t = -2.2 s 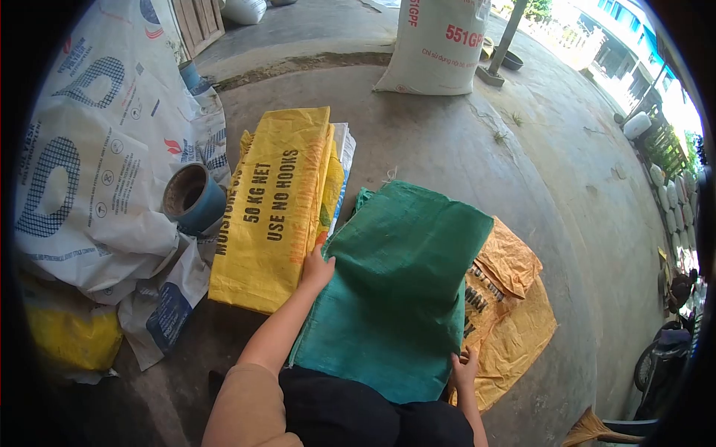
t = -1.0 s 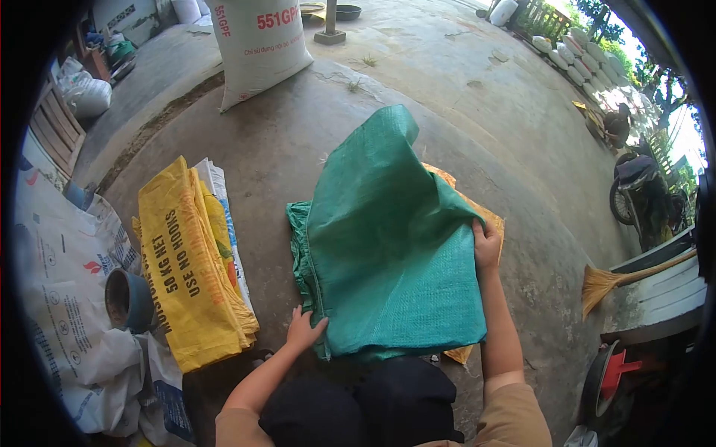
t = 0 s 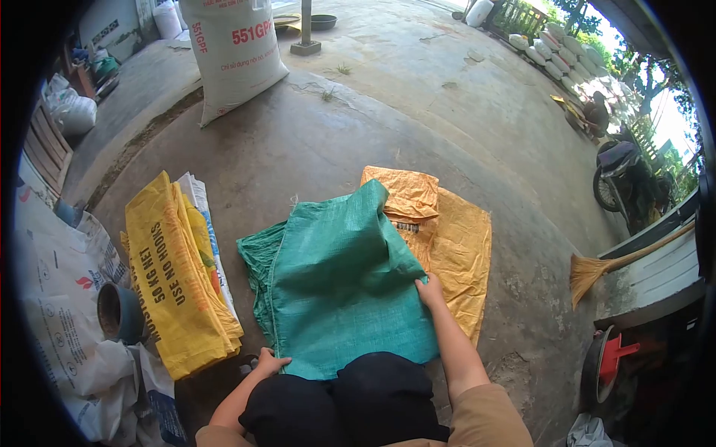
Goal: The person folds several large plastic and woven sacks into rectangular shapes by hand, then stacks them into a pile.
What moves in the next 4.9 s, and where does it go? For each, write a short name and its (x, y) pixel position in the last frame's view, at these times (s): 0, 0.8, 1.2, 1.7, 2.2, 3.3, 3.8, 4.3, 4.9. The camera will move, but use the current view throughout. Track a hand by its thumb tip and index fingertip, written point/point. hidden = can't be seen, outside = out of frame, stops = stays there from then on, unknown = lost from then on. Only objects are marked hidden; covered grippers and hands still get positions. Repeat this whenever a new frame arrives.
green woven sack: (343, 285) (352, 241) (332, 253) (329, 252) (340, 261) (337, 273) (334, 257) (331, 256) (341, 260)
left hand: (289, 360)/(272, 353) (230, 227)/(219, 211) (316, 327)/(311, 295) (300, 358)/(304, 329) (260, 335)/(265, 320) (252, 279)/(234, 274) (258, 286)/(247, 285) (251, 289)/(250, 289) (259, 284)/(251, 283)
right hand: (415, 281)/(424, 275) (454, 240)/(454, 234) (343, 328)/(341, 326) (426, 276)/(439, 266) (454, 277)/(454, 280) (424, 233)/(427, 232) (403, 185)/(400, 177) (413, 205)/(408, 195) (446, 237)/(442, 227)

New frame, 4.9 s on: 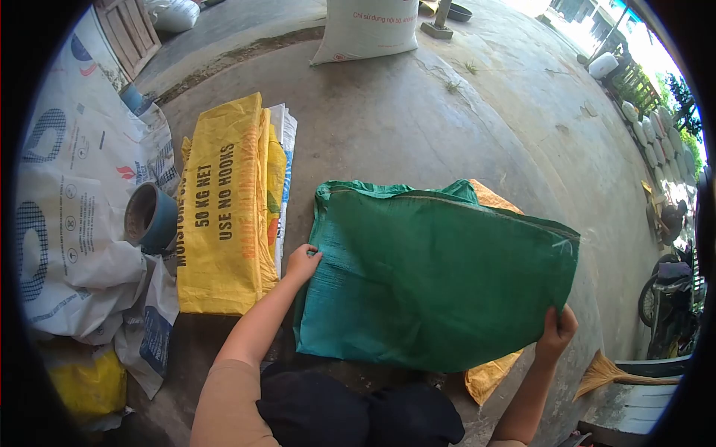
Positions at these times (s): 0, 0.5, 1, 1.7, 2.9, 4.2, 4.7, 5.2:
green woven sack: (432, 277) (405, 259) (397, 261) (401, 264) (440, 269) (454, 280) (455, 284) (449, 278)
left hand: (321, 255)/(312, 249) (290, 231)/(289, 232) (300, 238)/(291, 228) (317, 336)/(325, 307) (329, 315)/(326, 311) (344, 262)/(333, 249) (361, 291)/(356, 287) (374, 290)/(372, 292)
right hand: (548, 308)/(549, 296) (532, 212)/(531, 209) (494, 249)/(509, 241) (494, 326)/(513, 316) (558, 278)/(554, 279) (512, 330)/(508, 329) (486, 356)/(487, 354) (478, 292)/(482, 271)

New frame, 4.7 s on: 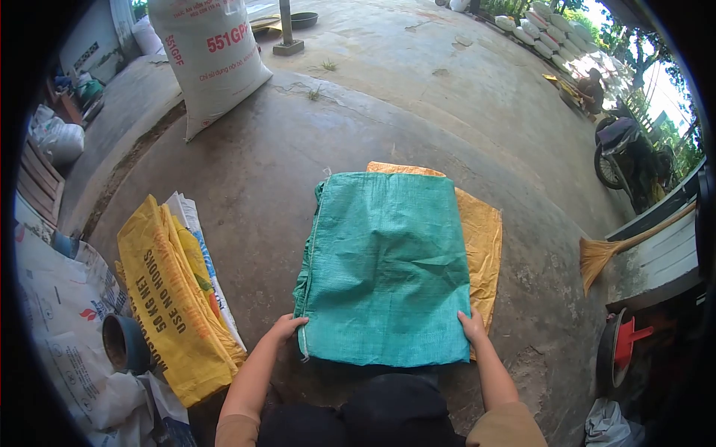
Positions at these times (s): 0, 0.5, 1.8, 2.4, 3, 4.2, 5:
green woven sack: (385, 268) (359, 271) (337, 275) (351, 284) (344, 282) (346, 284) (337, 286)
left hand: (307, 318)/(303, 316) (311, 312)/(315, 314) (290, 322)/(290, 311) (292, 309)/(280, 281) (309, 342)/(323, 326) (299, 356)/(307, 337) (291, 360)/(303, 344)
right hand: (457, 314)/(458, 310) (379, 272)/(376, 251) (366, 276)/(368, 270) (363, 323)/(362, 320) (389, 290)/(387, 292) (425, 268)/(423, 273) (387, 297)/(390, 296)

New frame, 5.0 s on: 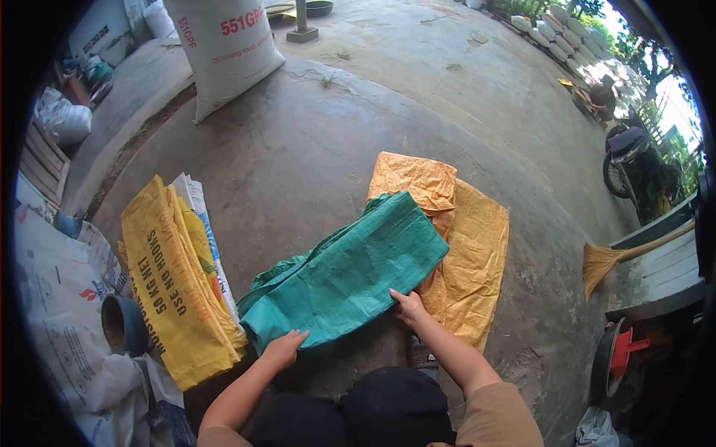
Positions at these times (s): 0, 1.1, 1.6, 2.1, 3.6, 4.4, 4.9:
green woven sack: (343, 274) (89, 299) (137, 299) (135, 308) (165, 287) stops
orange printed woven sack: (453, 240) (453, 240) (453, 240) (453, 240) (453, 242) (405, 268) (398, 253)
left hand: (291, 347)/(305, 332) (144, 378)/(126, 348) (203, 335)/(196, 316) (198, 341)/(173, 330) (243, 344)/(219, 319) (272, 287)/(298, 286) (218, 257)/(218, 246)
right hand: (392, 289)/(395, 287) (83, 213)/(100, 185) (222, 244)/(226, 212) (348, 267)/(347, 238) (438, 247)/(450, 245) (402, 351)/(381, 340) (414, 329)/(391, 323)

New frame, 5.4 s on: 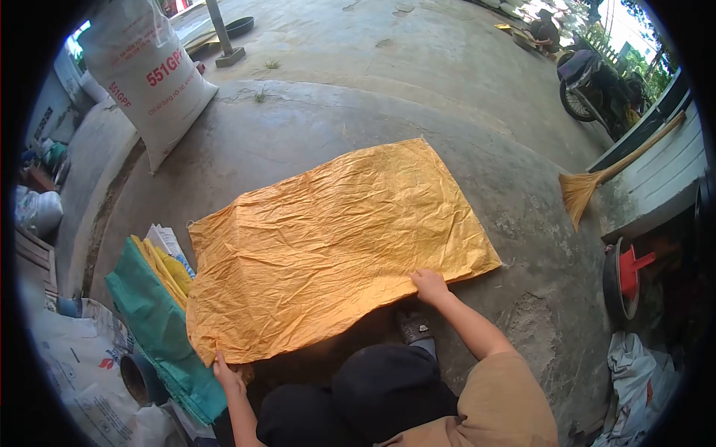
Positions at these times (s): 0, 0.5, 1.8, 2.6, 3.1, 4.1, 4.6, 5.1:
orange printed woven sack: (339, 246) (336, 245) (337, 236) (362, 237) (354, 230) (290, 210) (295, 231) (296, 238)
left hand: (218, 351)/(222, 348) (215, 341)/(224, 340) (214, 313)/(219, 310) (231, 320)/(225, 317) (213, 307)/(210, 307) (228, 305)/(234, 304) (229, 314)/(240, 311) (246, 322)/(243, 316)
right hand: (419, 291)/(410, 271) (464, 277)/(475, 271) (518, 258)/(521, 253) (511, 253)/(513, 257) (524, 255)/(528, 254) (260, 293)/(239, 291) (261, 322)/(252, 303) (286, 299)/(277, 286)

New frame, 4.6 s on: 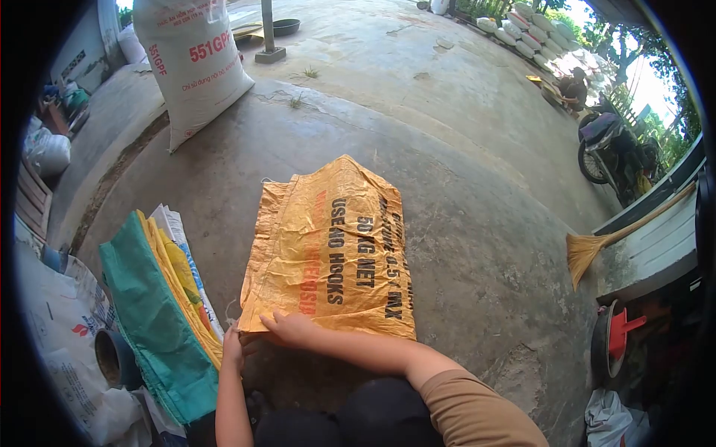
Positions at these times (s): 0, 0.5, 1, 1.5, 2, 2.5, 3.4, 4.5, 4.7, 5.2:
orange printed woven sack: (332, 251) (330, 259) (325, 263) (335, 252) (362, 252) (365, 252) (352, 251) (331, 255) (344, 249) (363, 250)
left hand: (236, 321)/(247, 320) (250, 332)/(247, 325) (249, 340)/(247, 332) (245, 321)/(236, 310) (300, 341)/(293, 334) (278, 317)/(273, 315) (258, 316)/(261, 316) (272, 323)/(284, 323) (296, 327)/(301, 324) (306, 316)/(303, 306)
right hand: (270, 336)/(264, 315) (304, 318)/(296, 303) (392, 294)/(403, 286) (422, 250)/(416, 252) (352, 321)/(344, 325) (440, 295)/(443, 298) (456, 270)/(451, 277) (393, 312)/(389, 320) (384, 300)/(377, 306) (404, 309)/(402, 303)

